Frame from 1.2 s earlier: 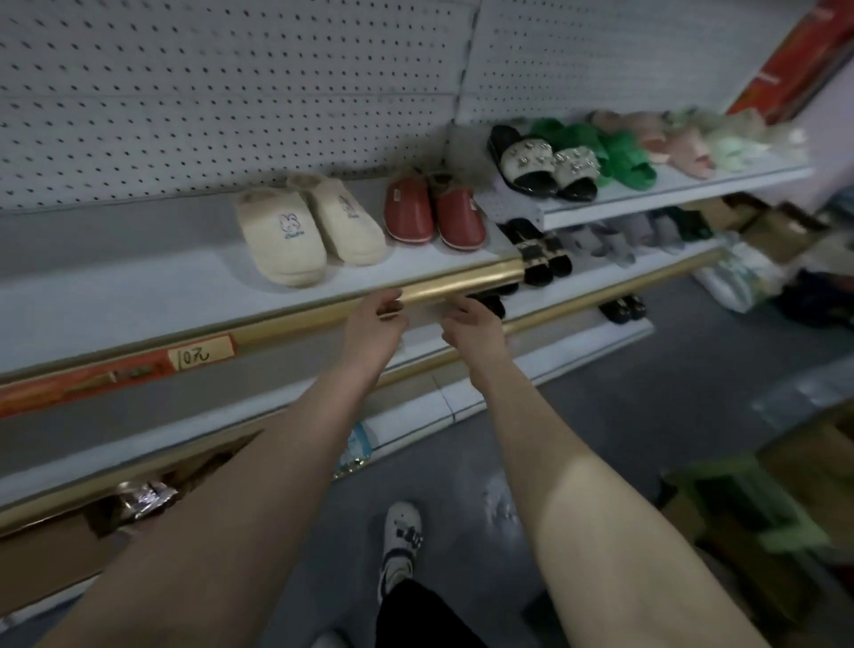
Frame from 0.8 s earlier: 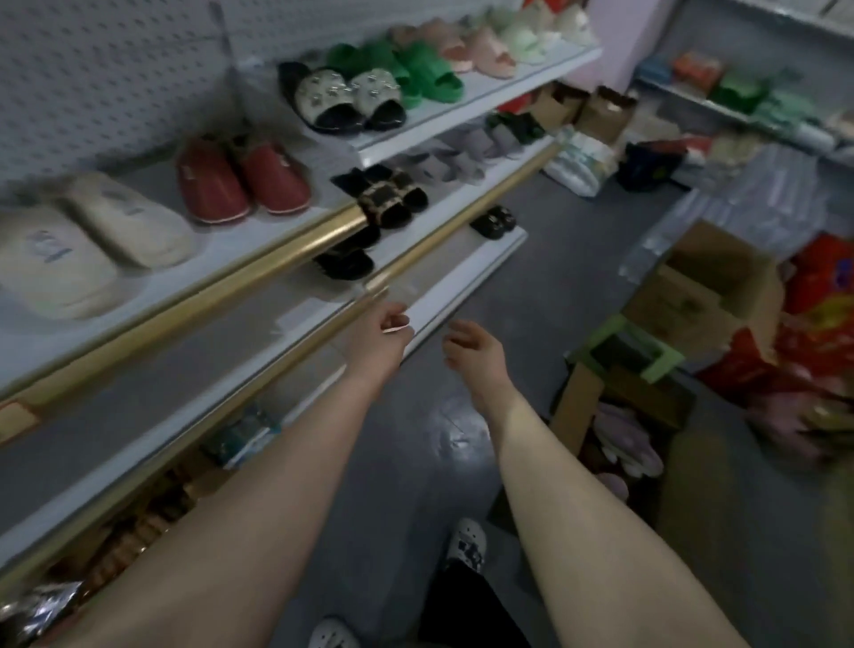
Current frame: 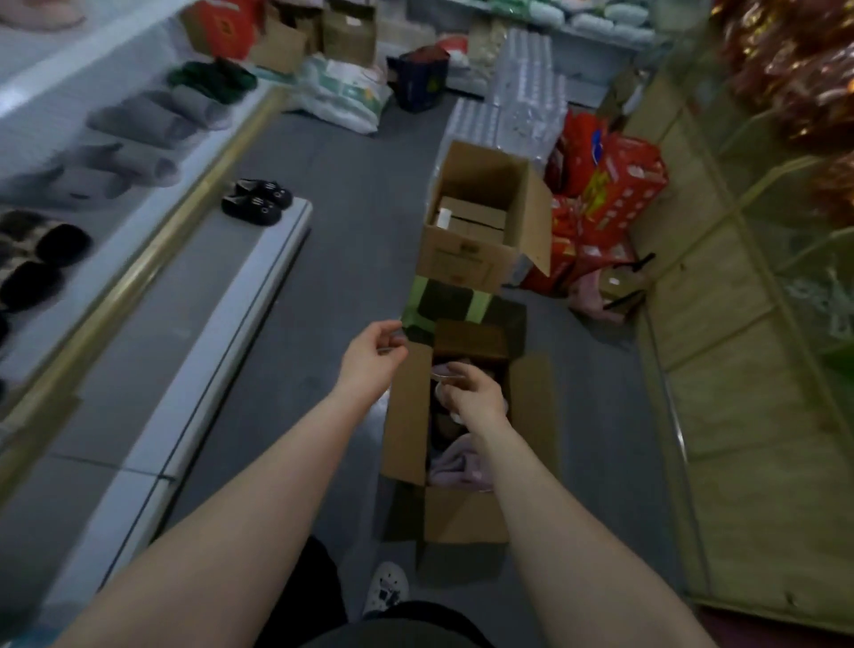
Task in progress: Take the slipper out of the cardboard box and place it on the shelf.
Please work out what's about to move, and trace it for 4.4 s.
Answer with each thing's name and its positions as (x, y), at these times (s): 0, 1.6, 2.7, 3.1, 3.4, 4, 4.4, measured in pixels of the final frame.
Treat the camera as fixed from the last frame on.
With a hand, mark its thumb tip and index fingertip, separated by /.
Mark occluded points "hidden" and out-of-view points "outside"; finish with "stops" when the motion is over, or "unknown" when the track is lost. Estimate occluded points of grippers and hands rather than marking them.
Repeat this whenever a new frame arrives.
lilac ribbed slipper: (463, 465) (477, 468) (476, 460) (487, 421) (488, 386) (528, 375) (555, 417)
lilac ribbed slipper: (451, 452) (451, 452) (462, 441) (460, 410) (449, 376) (474, 356) (495, 384)
left hand: (401, 348)/(401, 325) (450, 445)/(445, 439) (456, 438)/(448, 433) (466, 381)/(456, 393) (456, 347)/(451, 356) (491, 336)/(494, 330) (528, 358)/(543, 347)
right hand: (446, 390)/(446, 367) (487, 476)/(503, 480) (498, 454)/(506, 463) (521, 405)/(518, 411) (526, 368)/(524, 375) (557, 334)/(559, 327) (571, 362)/(569, 356)

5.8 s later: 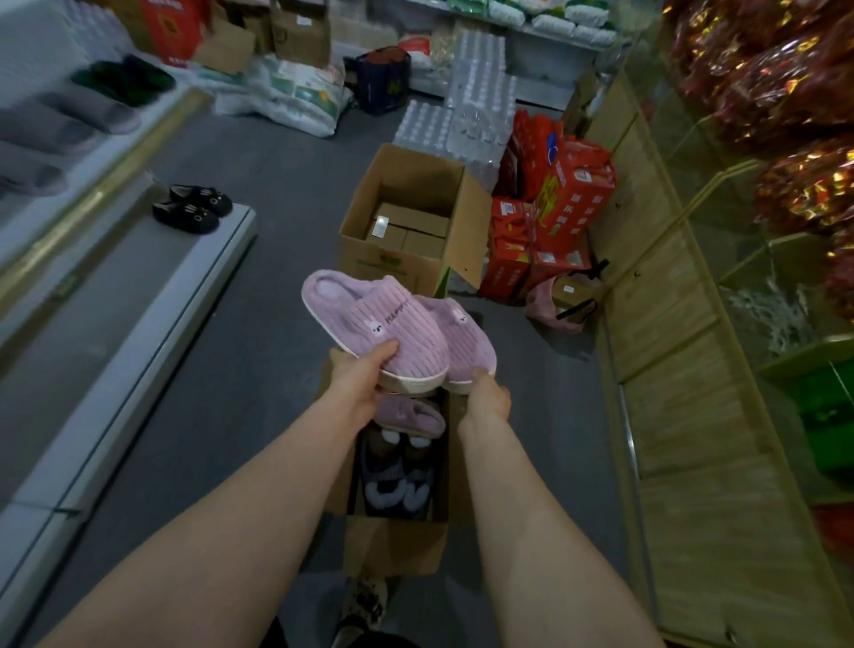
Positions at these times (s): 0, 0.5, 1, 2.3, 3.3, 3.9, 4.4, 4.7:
lilac ribbed slipper: (378, 330) (311, 368) outside hidden hidden hidden hidden hidden
lilac ribbed slipper: (460, 342) (405, 310) (71, 442) hidden hidden hidden hidden hidden
left hand: (397, 345)/(381, 332) (322, 389)/(293, 350) outside unknown
right hand: (477, 374)/(481, 383) (411, 377)/(426, 366) (146, 503)/(186, 437) unknown

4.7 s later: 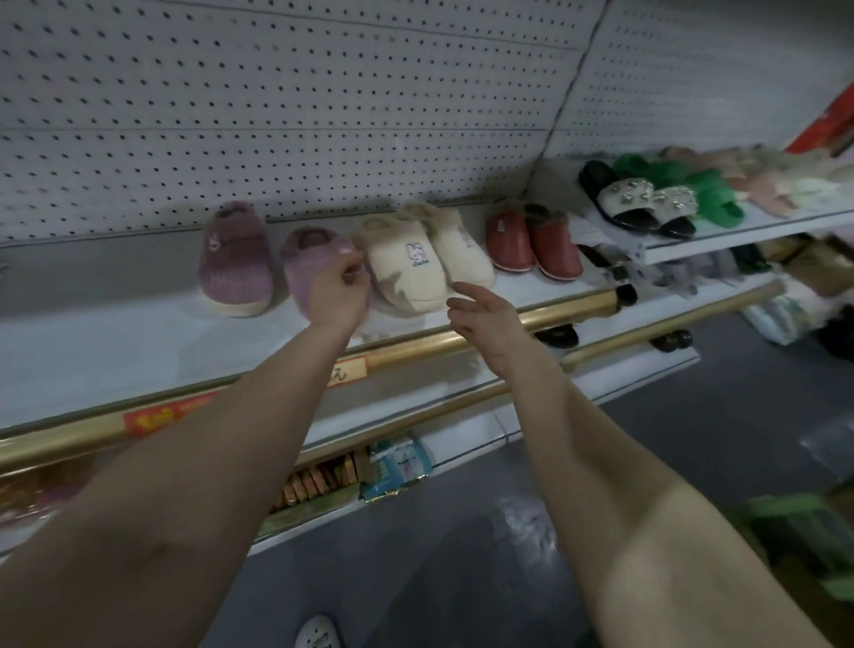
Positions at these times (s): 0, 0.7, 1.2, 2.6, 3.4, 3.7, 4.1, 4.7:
lilac ribbed slipper: hidden hidden hidden outside (818, 645) (811, 641) outside outside
left hand: (363, 271)/(368, 257) (786, 453)/(796, 446) outside (842, 596)/(842, 596) (788, 622)/(815, 634) (781, 618)/(792, 626) outside/(795, 647) (839, 633)/(835, 622)
right hand: (449, 317)/(449, 289) (827, 527)/(832, 502) outside outside outside outside outside outside

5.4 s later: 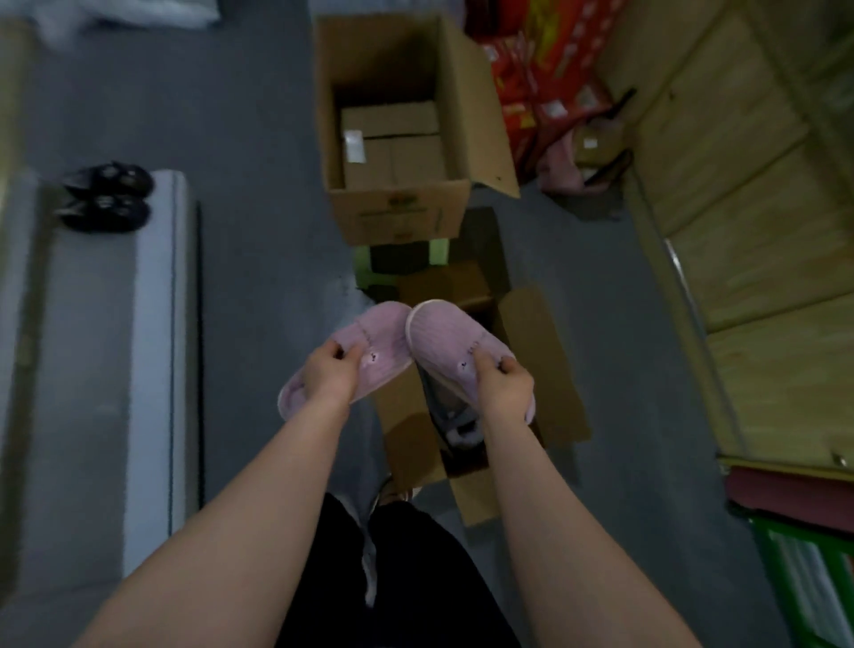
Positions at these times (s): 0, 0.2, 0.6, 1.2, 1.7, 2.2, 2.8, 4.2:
lilac ribbed slipper: (350, 358) (315, 386) (277, 604) outside outside hidden hidden hidden
lilac ribbed slipper: (467, 358) (431, 369) (416, 593) outside outside hidden hidden hidden
left hand: (356, 343)/(343, 345) (317, 373)/(316, 379) (277, 602)/(289, 586) outside outside unknown
right hand: (479, 344)/(474, 363) (447, 357)/(459, 361) (428, 583)/(451, 550) outside outside unknown

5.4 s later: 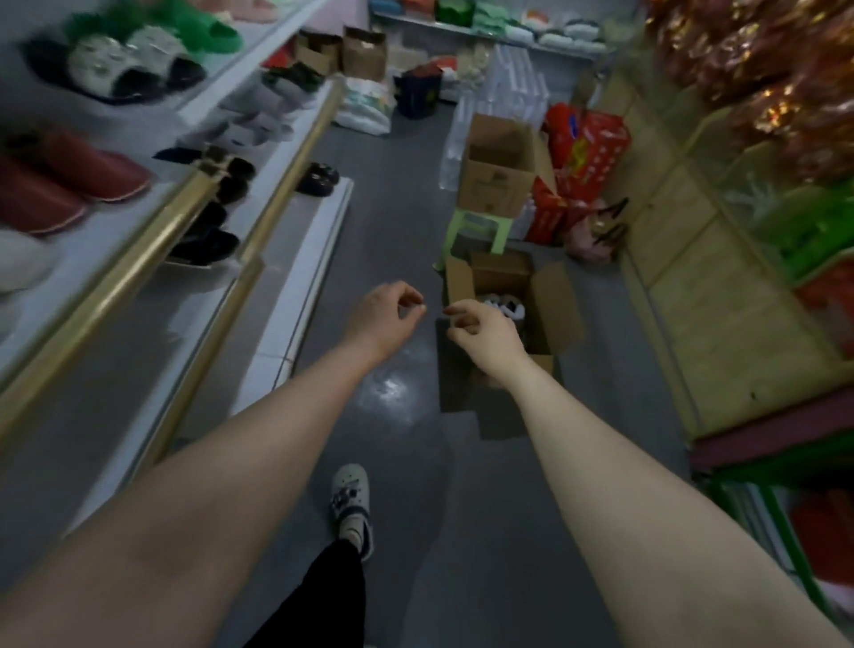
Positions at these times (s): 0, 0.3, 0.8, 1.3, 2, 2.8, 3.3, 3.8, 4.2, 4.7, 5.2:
brown fleece-lined slipper: hidden (491, 310) (491, 310) (491, 310) (491, 310) (490, 305) (490, 313) (492, 324) (495, 325) (515, 322) (539, 335)
left hand: (421, 309)/(418, 304) (467, 250)/(467, 247) (508, 215)/(508, 210) (534, 208)/(533, 206) (501, 257)/(502, 253) (491, 303)/(490, 297) (486, 308)/(487, 299) (490, 318)/(499, 306) (499, 321)/(515, 306) (514, 310)/(527, 293) (534, 298)/(520, 301)
right hand: (451, 331)/(446, 311) (498, 280)/(497, 266) (534, 245)/(534, 235) (561, 228)/(559, 225) (530, 274)/(531, 278) (506, 305)/(512, 312) (506, 318)/(509, 320) (513, 334)/(513, 329) (519, 327)/(517, 331) (534, 319)/(530, 323) (547, 308)/(544, 304)

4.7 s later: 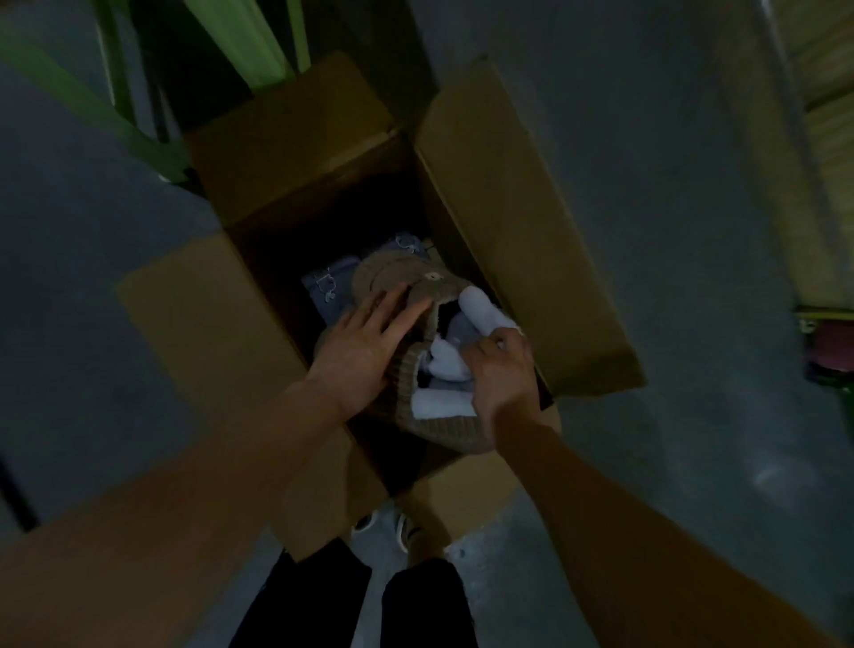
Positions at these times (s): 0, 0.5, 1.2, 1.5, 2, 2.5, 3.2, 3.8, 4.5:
brown fleece-lined slipper: (430, 394) (514, 444) (558, 409) (555, 405) (545, 410) (510, 401) (10, 423) outside outside
brown fleece-lined slipper: (438, 305) (434, 384) (489, 387) (488, 387) (481, 393) (397, 407) outside outside outside
left hand: (411, 370)/(426, 294) (458, 392)/(416, 327) (512, 424)/(464, 344) (507, 420)/(465, 351) (485, 420)/(443, 371) (369, 447)/(344, 398) outside outside outside
right hand: (479, 363)/(471, 373) (507, 332)/(492, 308) (581, 337)/(608, 316) (591, 360)/(577, 358) (599, 386)/(581, 394) (535, 457)/(524, 419) outside outside outside

